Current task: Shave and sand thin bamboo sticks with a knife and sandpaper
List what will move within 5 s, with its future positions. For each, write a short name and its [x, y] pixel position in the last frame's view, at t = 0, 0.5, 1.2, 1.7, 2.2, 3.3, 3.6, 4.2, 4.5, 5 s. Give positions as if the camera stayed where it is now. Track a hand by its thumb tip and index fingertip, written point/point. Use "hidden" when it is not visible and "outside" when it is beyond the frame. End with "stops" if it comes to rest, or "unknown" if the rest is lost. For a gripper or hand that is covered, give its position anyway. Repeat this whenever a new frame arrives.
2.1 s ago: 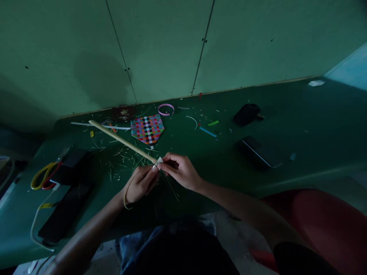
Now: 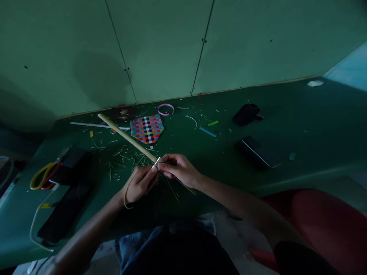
flat bamboo stick: [147, 154] [147, 153] [147, 153] [148, 154] [152, 152] [163, 158] [161, 158] [153, 147] [161, 143] [165, 154]
utility knife: [151, 174] [151, 174] [150, 175] [151, 174] [143, 168] [138, 157] [136, 161] [139, 162] [136, 161] [134, 161]
left hand: [157, 166]/[155, 183] [157, 167]/[154, 185] [157, 167]/[154, 185] [157, 167]/[154, 185] [148, 160]/[149, 176] [148, 151]/[148, 156] [150, 155]/[150, 158] [156, 164]/[151, 162] [150, 158]/[148, 158] [139, 146]/[144, 156]
right hand: [157, 167]/[159, 166] [157, 166]/[161, 167] [158, 167]/[161, 168] [157, 167]/[162, 168] [158, 162]/[163, 165] [160, 159]/[155, 151] [157, 162]/[153, 150] [140, 154]/[144, 154] [150, 145]/[149, 149] [154, 144]/[148, 142]

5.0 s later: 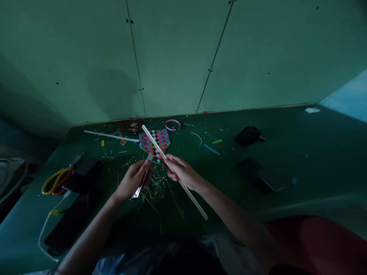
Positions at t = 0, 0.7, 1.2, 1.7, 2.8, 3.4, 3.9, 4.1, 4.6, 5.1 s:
flat bamboo stick: [173, 170] [162, 175] [159, 181] [163, 169] [160, 163] [162, 165] [162, 164] [164, 165] [178, 169] [187, 165]
utility knife: [143, 175] [139, 172] [136, 173] [149, 184] [148, 176] [150, 181] [151, 179] [149, 176] stops
left hand: [150, 161]/[152, 170] [149, 163]/[148, 165] [147, 161]/[148, 169] [157, 171]/[161, 176] [153, 167]/[153, 175] [157, 170]/[159, 177] [156, 169]/[155, 178] [153, 168]/[154, 176] [154, 169]/[155, 177] [150, 167]/[154, 173]
right hand: [164, 160]/[157, 157] [157, 172]/[153, 165] [153, 177]/[154, 172] [160, 166]/[158, 159] [159, 168]/[160, 168] [162, 168]/[160, 165] [163, 169]/[163, 167] [165, 169]/[164, 167] [176, 172]/[175, 170] [183, 167]/[182, 166]

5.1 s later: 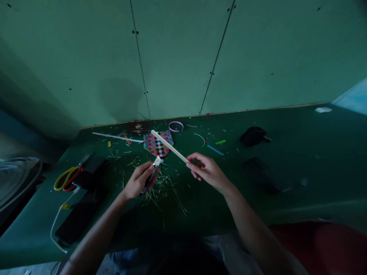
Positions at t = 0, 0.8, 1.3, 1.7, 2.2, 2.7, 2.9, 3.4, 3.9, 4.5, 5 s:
flat bamboo stick: [190, 163] [166, 167] [174, 166] [178, 165] [189, 158] [186, 151] [185, 152] [185, 155] [180, 154] [180, 153] [169, 165]
utility knife: [151, 174] [154, 176] [132, 165] [144, 172] [156, 185] [153, 181] [155, 181] [155, 181] [147, 176] [138, 169] [158, 185]
left hand: [154, 165]/[158, 171] [159, 167]/[160, 176] [133, 154]/[137, 158] [153, 163]/[152, 164] [172, 183]/[174, 184] [168, 179]/[169, 178] [170, 185]/[167, 182] [170, 181]/[166, 182] [160, 174]/[159, 174] [138, 154]/[146, 161] [166, 174]/[168, 182]
right hand: [186, 165]/[185, 164] [168, 172]/[165, 171] [176, 171]/[174, 171] [176, 164]/[175, 161] [192, 149]/[192, 148] [180, 160]/[178, 152] [180, 161]/[176, 152] [180, 161]/[176, 156] [186, 159]/[184, 163] [184, 157]/[182, 158] [170, 170]/[164, 162]

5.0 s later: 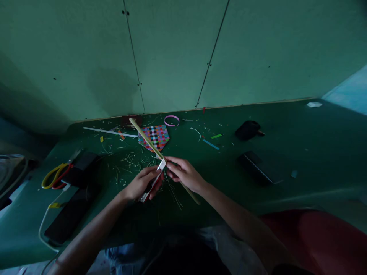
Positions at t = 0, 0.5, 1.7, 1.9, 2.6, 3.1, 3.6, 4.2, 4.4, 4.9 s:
right hand: [166, 165]/[159, 157] [163, 168]/[156, 164] [163, 166]/[157, 164] [162, 165]/[158, 166] [162, 166]/[158, 166] [162, 168]/[158, 169] [162, 168]/[159, 170] [161, 167]/[158, 166] [162, 166]/[159, 165] [163, 165]/[167, 171]

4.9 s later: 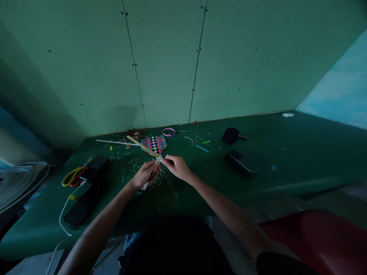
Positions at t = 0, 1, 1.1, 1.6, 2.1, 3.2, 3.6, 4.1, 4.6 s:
flat bamboo stick: [161, 158] [160, 159] [160, 159] [160, 159] [162, 159] [165, 161] [166, 162] [170, 162] [170, 160]
utility knife: [151, 173] [153, 174] [153, 174] [154, 175] [153, 174] [152, 173] [154, 173] [153, 173] [143, 167]
left hand: [159, 161]/[160, 169] [161, 163]/[162, 171] [161, 164]/[162, 171] [160, 163]/[162, 171] [159, 162]/[160, 169] [160, 162]/[161, 170] [162, 163]/[162, 171] [159, 161]/[161, 169] [149, 154]/[151, 162]
right hand: [162, 160]/[166, 167] [163, 162]/[159, 159] [162, 162]/[158, 159] [162, 161]/[160, 163] [162, 160]/[164, 166] [162, 162]/[160, 162] [161, 162]/[163, 166] [161, 161]/[169, 167] [164, 158]/[170, 165]

